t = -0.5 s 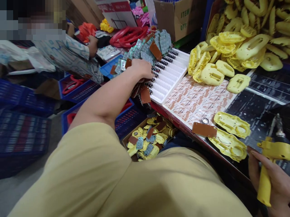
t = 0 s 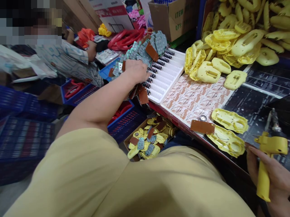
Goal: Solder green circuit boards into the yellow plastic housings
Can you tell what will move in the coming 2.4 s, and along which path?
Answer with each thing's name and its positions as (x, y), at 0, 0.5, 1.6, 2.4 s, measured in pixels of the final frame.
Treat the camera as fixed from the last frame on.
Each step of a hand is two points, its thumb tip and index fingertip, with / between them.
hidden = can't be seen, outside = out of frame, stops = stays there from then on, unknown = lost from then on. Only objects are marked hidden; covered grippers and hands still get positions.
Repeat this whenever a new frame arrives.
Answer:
yellow soldering gun: hidden hidden (260, 113) outside
green circuit board with wires: hidden (171, 81) hidden (207, 107)
yellow plastic housing half: (229, 121) (229, 121) (229, 121) (235, 129)
left hand: (163, 72)/(146, 68) (177, 85)/(170, 83) (226, 114)/(225, 114) (228, 121)/(228, 122)

